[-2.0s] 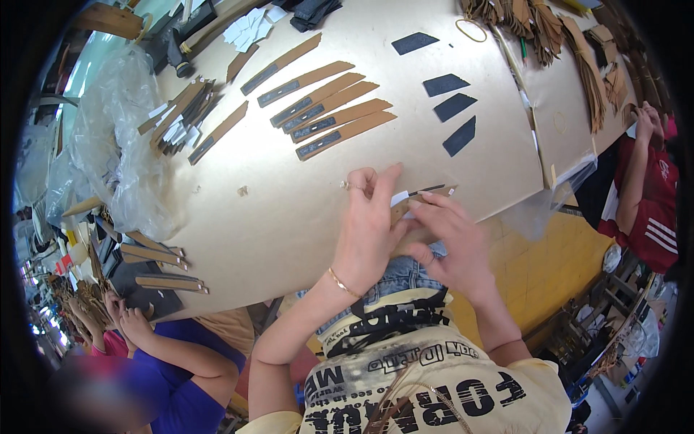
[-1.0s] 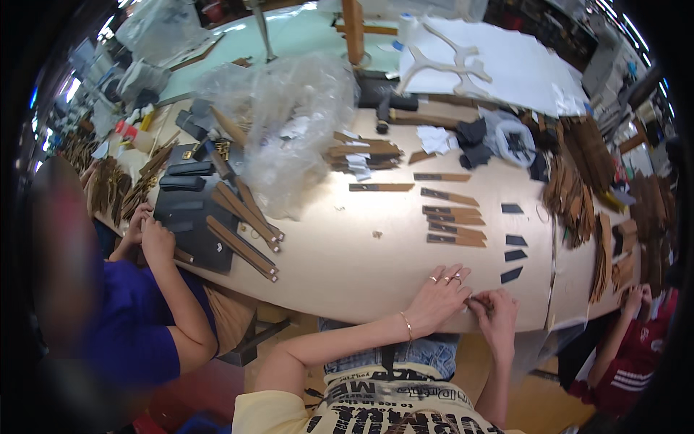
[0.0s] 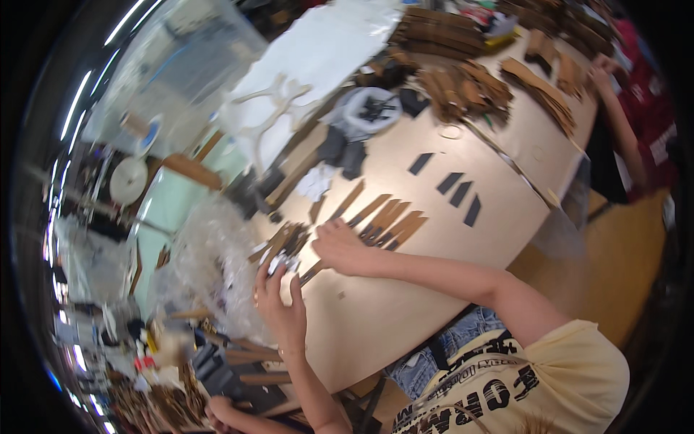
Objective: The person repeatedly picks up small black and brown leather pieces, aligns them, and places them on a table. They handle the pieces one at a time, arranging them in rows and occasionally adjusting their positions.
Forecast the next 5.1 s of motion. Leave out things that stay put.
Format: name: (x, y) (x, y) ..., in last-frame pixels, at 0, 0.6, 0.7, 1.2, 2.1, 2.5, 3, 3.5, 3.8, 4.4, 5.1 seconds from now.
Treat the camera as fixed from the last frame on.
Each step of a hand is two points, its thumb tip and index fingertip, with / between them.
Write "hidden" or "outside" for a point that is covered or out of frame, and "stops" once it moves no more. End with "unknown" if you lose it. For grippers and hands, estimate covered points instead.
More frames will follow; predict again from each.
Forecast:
brown leather strip with black patch: (318, 268) (402, 283) (414, 284) (398, 287) (418, 323) (419, 294) (416, 288) (415, 287) (416, 286) (421, 283) (424, 278)
black angled leather piece: (420, 163) (420, 163) (420, 163) (423, 157) (427, 280) stops
left hand: (295, 279)/(283, 265) (397, 287)/(408, 292) (407, 290)/(415, 296) (397, 292)/(400, 296) (429, 335)/(428, 311) (415, 309)/(410, 300) (409, 300)/(402, 292) (410, 299)/(402, 292) (410, 299)/(402, 292) (414, 307)/(415, 291) (415, 313)/(415, 289)
right hand: (325, 262)/(324, 249) (420, 295)/(419, 290) (433, 292)/(432, 287) (408, 220)/(397, 191) (439, 286)/(434, 269) (438, 290)/(435, 279) (435, 282)/(438, 268) (433, 278)/(440, 263) (435, 280)/(442, 263) (431, 278)/(439, 260) (446, 267)/(451, 250)

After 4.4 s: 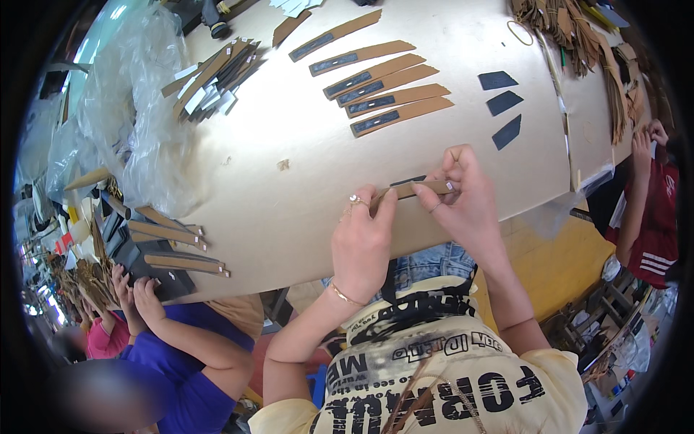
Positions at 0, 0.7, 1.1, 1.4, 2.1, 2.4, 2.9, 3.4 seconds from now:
brown leather strip with black patch: (410, 190) (418, 187) (418, 187) (415, 187) (403, 193) (414, 195) (420, 188) (427, 187)
left hand: (380, 212)/(390, 192) (380, 221)/(392, 189) (380, 220)/(392, 188) (380, 217)/(391, 189) (394, 209)/(384, 166) (398, 200)/(395, 178) (402, 194)/(399, 178) (307, 16)/(294, 17)
right hand: (419, 185)/(440, 168) (444, 180)/(462, 164) (443, 184)/(464, 172) (444, 191)/(436, 175) (405, 206)/(403, 187) (422, 199)/(420, 173) (434, 192)/(436, 165) (425, 189)/(426, 161)

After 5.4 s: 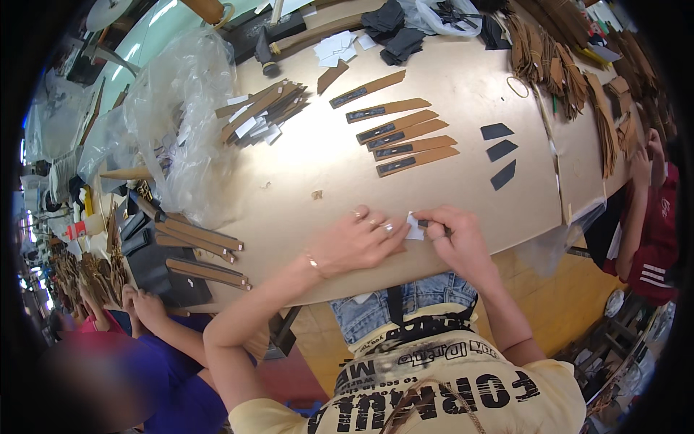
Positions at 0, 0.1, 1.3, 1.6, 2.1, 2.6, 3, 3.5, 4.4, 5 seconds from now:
brown leather strip with black patch: (437, 227) (437, 227) (436, 223) (438, 222) (432, 222) (436, 220) (433, 222) (301, 146) hidden hidden
left hand: (377, 235)/(389, 222) (395, 238)/(405, 224) (386, 241)/(410, 225) (402, 241)/(416, 223) (386, 237)/(399, 221) (405, 235)/(414, 223) (413, 222)/(419, 203) (292, 157)/(289, 147) (301, 121)/(266, 91) (296, 120)/(276, 89)
right hand: (434, 225)/(418, 215) (434, 223)/(419, 212) (438, 222)/(434, 194) (440, 221)/(439, 195) (414, 236)/(434, 175) (455, 210)/(454, 184) (439, 230)/(446, 220) (439, 228)/(447, 213) unknown

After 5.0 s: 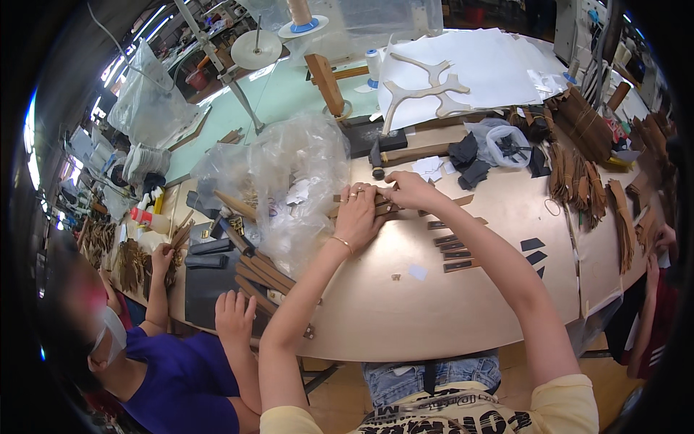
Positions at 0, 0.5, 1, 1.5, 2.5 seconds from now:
brown leather strip with black patch: (468, 265) (468, 265) (472, 263) (472, 282) (513, 308)
left hand: (384, 217)/(375, 188) (393, 217)/(375, 189) (420, 259)/(419, 242) (453, 285)/(459, 278) (501, 313)/(502, 305)
right hand: (378, 191)/(386, 182) (380, 188)/(384, 187) (497, 255)/(501, 251) (489, 299)/(492, 289) (527, 303)/(550, 271)

